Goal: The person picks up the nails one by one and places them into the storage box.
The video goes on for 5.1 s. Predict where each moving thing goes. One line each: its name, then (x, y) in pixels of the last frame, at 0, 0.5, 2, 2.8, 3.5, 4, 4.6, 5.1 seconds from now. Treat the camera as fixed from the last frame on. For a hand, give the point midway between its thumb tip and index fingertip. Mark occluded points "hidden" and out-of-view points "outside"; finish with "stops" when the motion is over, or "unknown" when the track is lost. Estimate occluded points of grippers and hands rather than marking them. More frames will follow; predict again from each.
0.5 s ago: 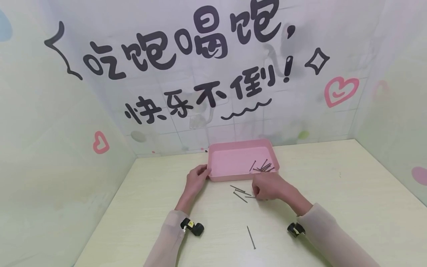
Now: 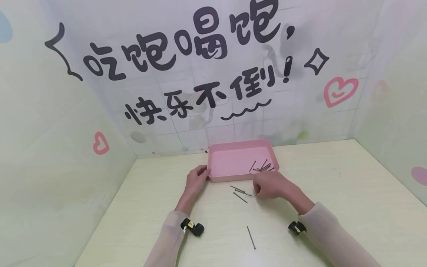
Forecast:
dark metal nail: (251, 195) (253, 188) (259, 170) (261, 169) hidden hidden hidden hidden
right hand: (256, 193) (256, 188) (260, 172) (266, 168) (263, 166) (249, 178) (242, 191) (245, 194)

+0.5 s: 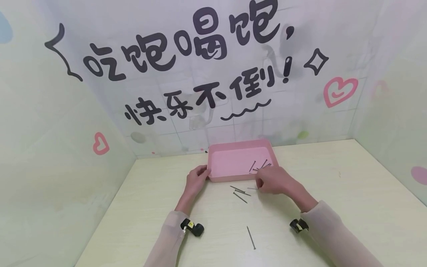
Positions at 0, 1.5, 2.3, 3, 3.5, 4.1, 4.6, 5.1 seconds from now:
dark metal nail: (253, 188) (258, 170) (261, 169) hidden hidden hidden hidden hidden
right hand: (256, 189) (259, 173) (266, 168) (263, 166) (249, 178) (242, 191) (245, 194) (246, 193)

